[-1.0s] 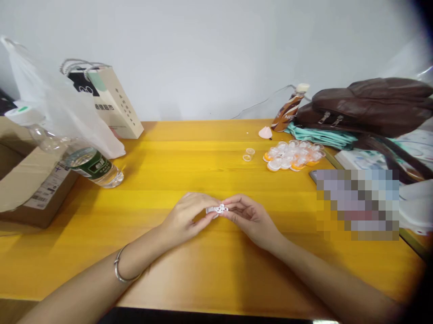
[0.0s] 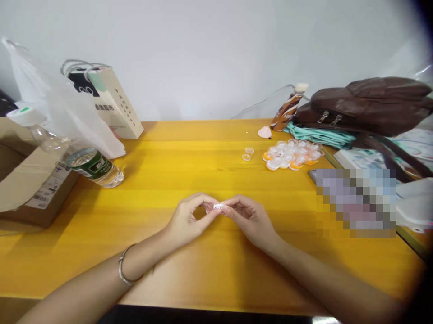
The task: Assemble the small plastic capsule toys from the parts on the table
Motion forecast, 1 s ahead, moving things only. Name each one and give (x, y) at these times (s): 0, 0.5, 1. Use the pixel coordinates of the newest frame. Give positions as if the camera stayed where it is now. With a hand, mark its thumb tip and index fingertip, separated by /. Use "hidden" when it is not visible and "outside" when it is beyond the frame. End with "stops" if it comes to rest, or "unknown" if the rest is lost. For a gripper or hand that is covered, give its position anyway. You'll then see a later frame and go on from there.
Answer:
left hand: (217, 211)/(218, 207) (209, 208)/(219, 203) (209, 205)/(219, 199)
right hand: (224, 209)/(222, 207) (214, 216)/(214, 202) (211, 214)/(210, 203)

